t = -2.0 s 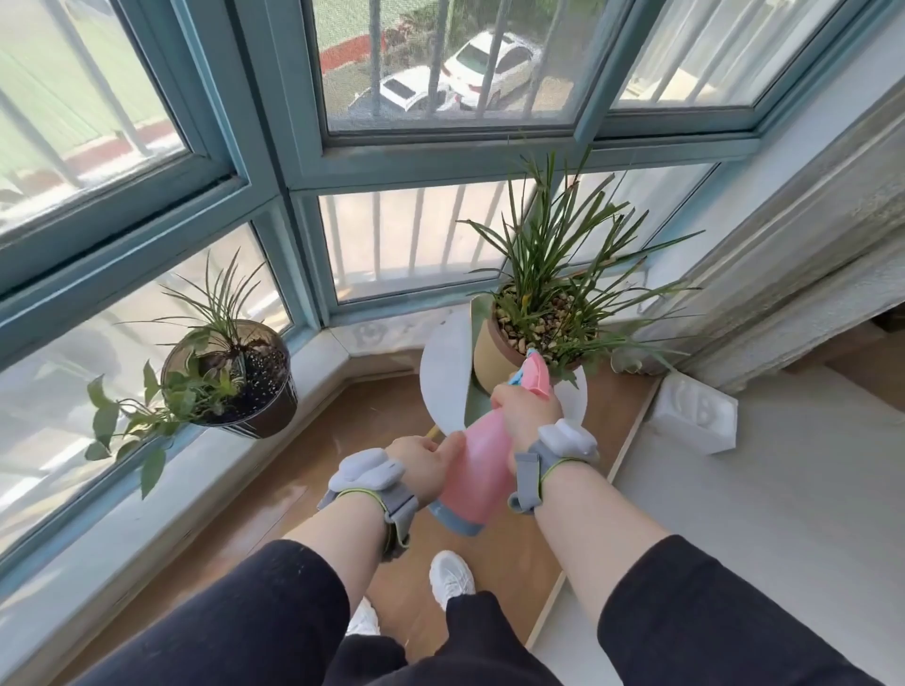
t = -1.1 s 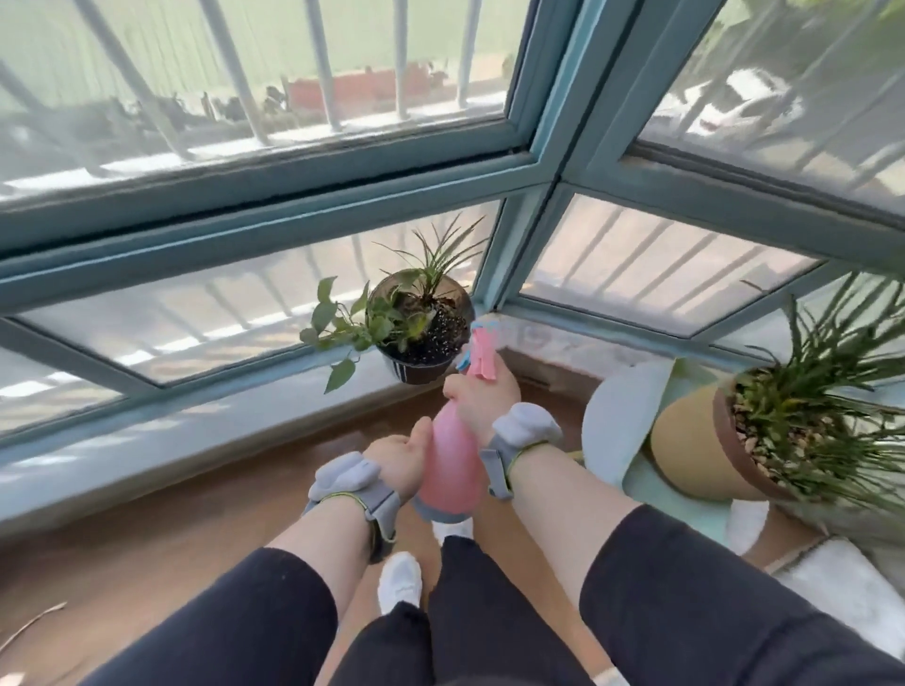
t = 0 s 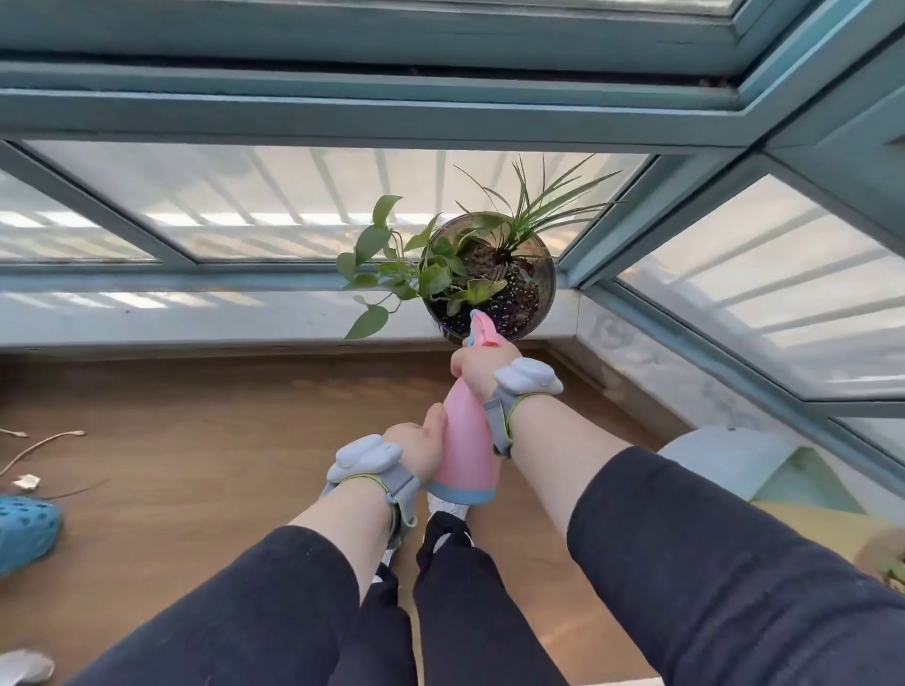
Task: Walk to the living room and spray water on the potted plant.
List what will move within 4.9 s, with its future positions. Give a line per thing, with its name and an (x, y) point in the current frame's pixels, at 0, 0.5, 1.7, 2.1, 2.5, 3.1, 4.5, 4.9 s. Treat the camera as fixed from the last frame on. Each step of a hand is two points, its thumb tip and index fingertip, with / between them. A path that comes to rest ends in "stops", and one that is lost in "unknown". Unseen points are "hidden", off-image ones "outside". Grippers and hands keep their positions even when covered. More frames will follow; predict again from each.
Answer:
pink spray bottle: (468, 424) (475, 414) (500, 409) (519, 376) (524, 360) (508, 372) (467, 406) (444, 413)
left hand: (435, 404)/(430, 447) (443, 394)/(440, 440) (473, 389)/(464, 430) (491, 356)/(483, 397) (499, 343)/(491, 383) (497, 355)/(475, 377) (449, 388)/(435, 399) (423, 395)/(411, 419)
right hand: (456, 370)/(462, 323) (470, 360)/(477, 310) (495, 359)/(501, 345) (513, 325)/(525, 322) (514, 314)/(525, 318) (502, 324)/(507, 312) (477, 362)/(495, 359) (439, 370)/(460, 350)

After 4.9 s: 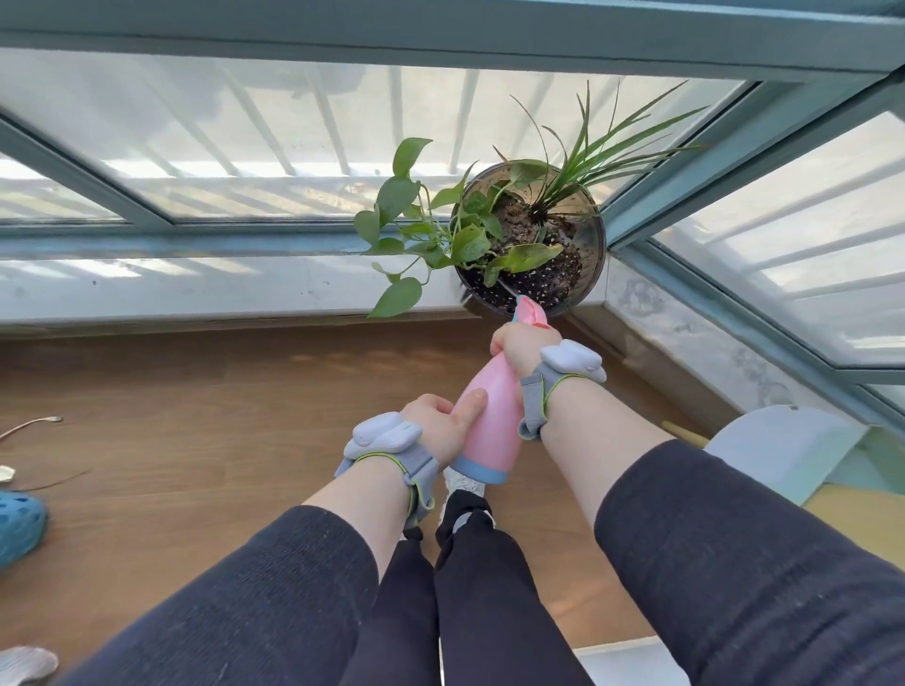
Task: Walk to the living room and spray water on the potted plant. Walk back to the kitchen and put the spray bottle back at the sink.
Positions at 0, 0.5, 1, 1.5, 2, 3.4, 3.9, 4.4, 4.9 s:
pink spray bottle: (496, 406) (482, 396) (502, 377) (539, 369) (601, 389) hidden hidden hidden hidden
left hand: (477, 387)/(457, 412) (459, 380)/(441, 403) (485, 360)/(462, 385) (521, 348)/(491, 374) (573, 346)/(538, 385) unknown
right hand: (489, 355)/(508, 329) (468, 342)/(478, 315) (494, 324)/(507, 296) (538, 304)/(554, 295) (619, 316)/(621, 289) unknown

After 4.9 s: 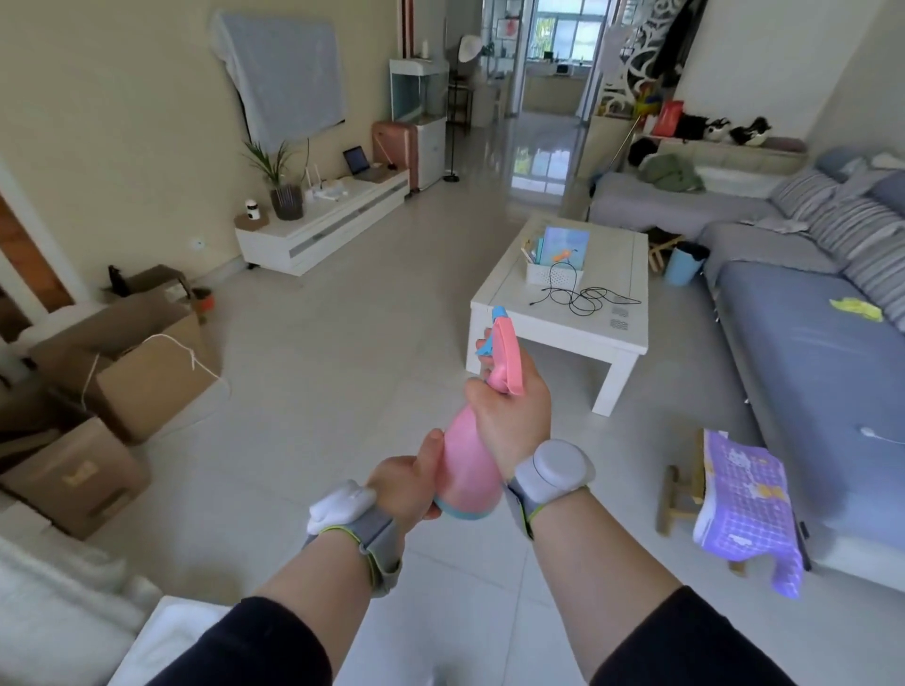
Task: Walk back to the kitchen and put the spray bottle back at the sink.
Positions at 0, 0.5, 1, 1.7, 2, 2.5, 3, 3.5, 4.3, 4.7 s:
pink spray bottle: (474, 440) (443, 319) (401, 247) (428, 193) (427, 178) (440, 165) (468, 148) (483, 135) (522, 126) (531, 120)
left hand: (435, 430)/(444, 485) (423, 318)/(427, 354) (390, 251)/(382, 273) (420, 197)/(416, 214) (422, 182)/(417, 196) (436, 170)/(430, 181) (464, 151)/(461, 161) (480, 139)/(475, 145) (518, 129)/(516, 136) (527, 123)/(525, 129)
right hand: (474, 387)/(476, 348) (441, 280)/(442, 258) (401, 218)/(405, 200) (429, 171)/(432, 158) (428, 156)/(433, 148) (442, 147)/(446, 136) (471, 132)/(474, 123) (486, 122)/(489, 115) (524, 114)/(527, 107) (533, 109)/(536, 104)

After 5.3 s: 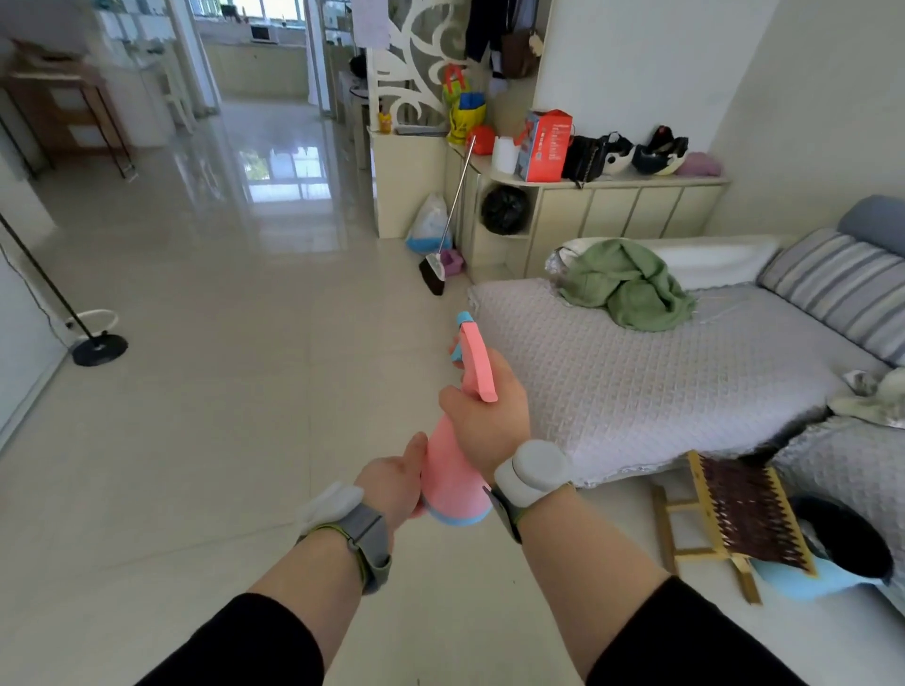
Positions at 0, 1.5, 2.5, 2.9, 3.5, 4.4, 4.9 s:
pink spray bottle: (457, 446) (352, 181) (333, 125) (328, 116) (315, 98) (311, 84) (311, 78)
left hand: (416, 433)/(431, 484) (338, 184)/(344, 201) (324, 129)/(329, 143) (320, 121)/(324, 132) (310, 103)/(313, 113) (306, 87)/(309, 95) (306, 80)/(309, 88)
right hand: (448, 396)/(446, 348) (345, 155)/(345, 139) (329, 104)/(329, 93) (323, 97)/(323, 86) (312, 80)/(311, 71) (308, 71)/(308, 65) (308, 67)/(308, 60)

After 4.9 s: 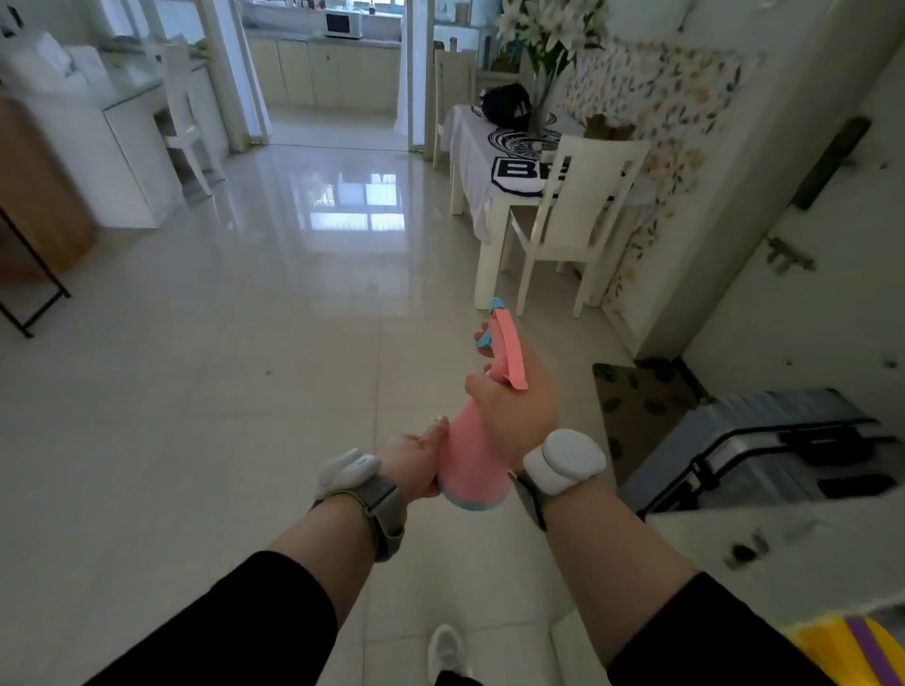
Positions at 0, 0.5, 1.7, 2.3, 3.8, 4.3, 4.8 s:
pink spray bottle: (477, 431) (450, 268) (408, 127) (386, 101) (379, 61) (386, 55) (376, 48)
left hand: (446, 414)/(452, 456) (428, 265)/(438, 293) (395, 130)/(402, 144) (378, 102)/(381, 113) (374, 64)/(376, 73) (379, 56)/(382, 62) (370, 48)/(373, 57)
right hand: (474, 375)/(480, 338) (445, 228)/(447, 209) (406, 106)/(404, 89) (385, 79)/(387, 69) (377, 49)/(378, 38) (384, 43)/(384, 38) (375, 36)/(376, 33)

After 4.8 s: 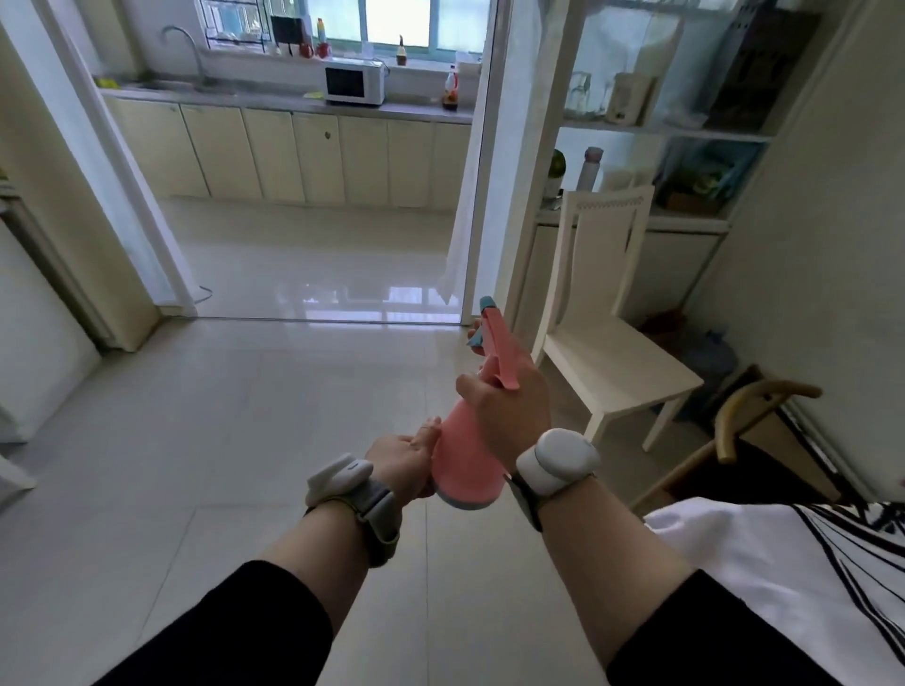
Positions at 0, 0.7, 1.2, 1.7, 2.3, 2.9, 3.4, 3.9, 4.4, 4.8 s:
pink spray bottle: (471, 430) (425, 246) (392, 199) (372, 164) (361, 133) (336, 114) (335, 96) (318, 89) (302, 78) (296, 68)
left hand: (433, 411)/(443, 454) (401, 244)/(411, 270) (376, 197)/(382, 221) (360, 164)/(364, 183) (351, 135)/(357, 152) (328, 115)/(332, 132) (327, 99)/(332, 110) (311, 93)/(315, 102) (296, 83)/(299, 92) (289, 73)/(294, 83)
right hand: (468, 373)/(473, 350) (419, 215)/(420, 192) (388, 172)/(389, 155) (368, 141)/(369, 124) (356, 113)/(355, 103) (333, 95)/(332, 86) (331, 79)/(330, 73) (314, 76)/(316, 74) (295, 63)/(300, 61) (288, 54)/(294, 54)

